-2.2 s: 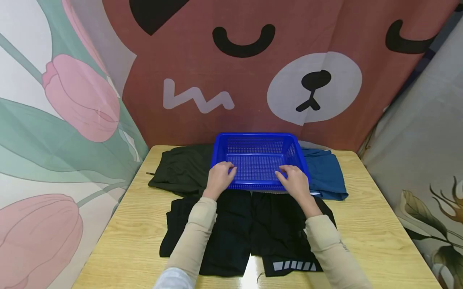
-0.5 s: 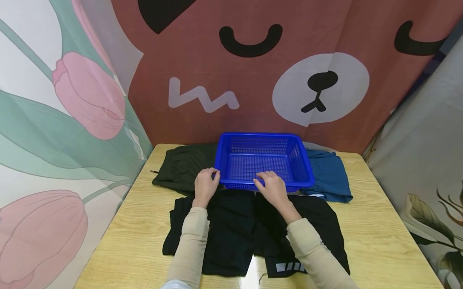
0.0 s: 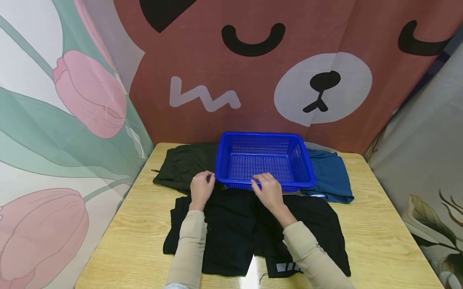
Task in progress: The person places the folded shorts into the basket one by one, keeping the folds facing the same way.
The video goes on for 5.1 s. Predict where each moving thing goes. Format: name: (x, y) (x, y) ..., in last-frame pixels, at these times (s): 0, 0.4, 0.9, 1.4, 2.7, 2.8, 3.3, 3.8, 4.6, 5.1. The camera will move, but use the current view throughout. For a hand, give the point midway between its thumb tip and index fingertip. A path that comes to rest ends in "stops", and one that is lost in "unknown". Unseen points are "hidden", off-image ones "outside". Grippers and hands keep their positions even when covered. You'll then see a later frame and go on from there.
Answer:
left hand: (215, 175) (212, 179) (206, 183) (202, 182) (173, 180) (171, 182) (172, 184) (179, 177) (195, 172) (188, 169)
right hand: (255, 180) (246, 186) (236, 196) (227, 200) (213, 198) (213, 198) (216, 194) (216, 197) stops

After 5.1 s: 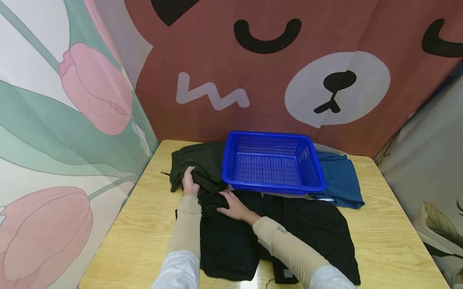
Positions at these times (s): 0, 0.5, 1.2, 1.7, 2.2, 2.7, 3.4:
dark olive green folded shorts: (200, 165) (199, 171) (198, 177) (196, 186) (195, 191) (194, 194) (191, 198)
right hand: (220, 201) (221, 197) (224, 184) (222, 182) (217, 187) (220, 190) (212, 191)

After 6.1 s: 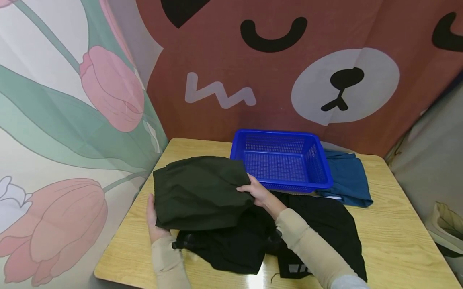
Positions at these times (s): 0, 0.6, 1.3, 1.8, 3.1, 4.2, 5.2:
dark olive green folded shorts: (202, 193) (222, 185) (245, 171) (258, 166) (281, 152) (281, 153) (280, 159)
left hand: (156, 189) (192, 183) (214, 160) (225, 154) (251, 137) (254, 146) (252, 154)
right hand: (236, 181) (262, 165) (282, 158) (296, 155) (319, 138) (314, 141) (308, 153)

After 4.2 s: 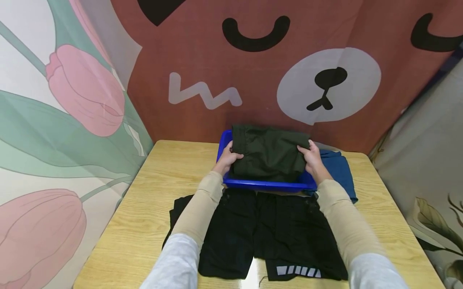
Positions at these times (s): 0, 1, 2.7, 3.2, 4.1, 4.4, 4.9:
dark olive green folded shorts: (268, 154) (268, 159) (266, 164) stops
left hand: (242, 147) (240, 155) (236, 160) (250, 170) (243, 171) (244, 169) (243, 174)
right hand: (300, 142) (295, 154) unknown

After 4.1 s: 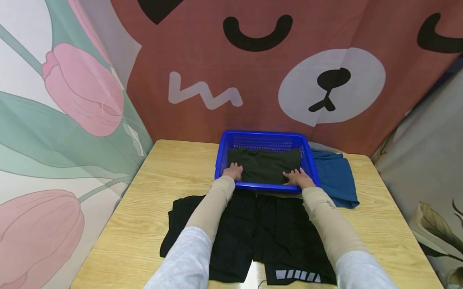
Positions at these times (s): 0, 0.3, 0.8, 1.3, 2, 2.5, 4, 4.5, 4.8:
left hand: (244, 172) (244, 170) (244, 175) (245, 171) (248, 169) (248, 172) (232, 178) (220, 180) (210, 183)
right hand: (284, 178) (286, 179) (285, 174) (288, 170) (290, 170) (289, 176) (277, 199) (271, 203) (267, 206)

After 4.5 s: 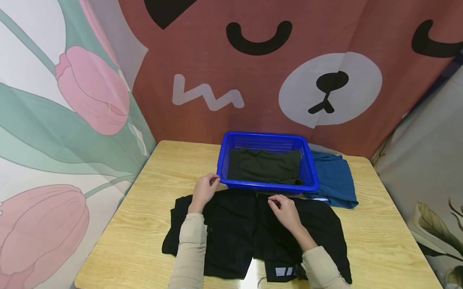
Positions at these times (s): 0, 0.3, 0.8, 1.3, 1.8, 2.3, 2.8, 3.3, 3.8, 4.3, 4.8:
left hand: (221, 179) (212, 181) (201, 187) (187, 194) (178, 202) (175, 210) (180, 213) (186, 215) (193, 210) stops
right hand: (271, 201) (267, 204) (263, 208) (258, 209) (256, 209) (255, 213) (254, 214) (245, 218) (243, 219) (248, 222) (243, 217)

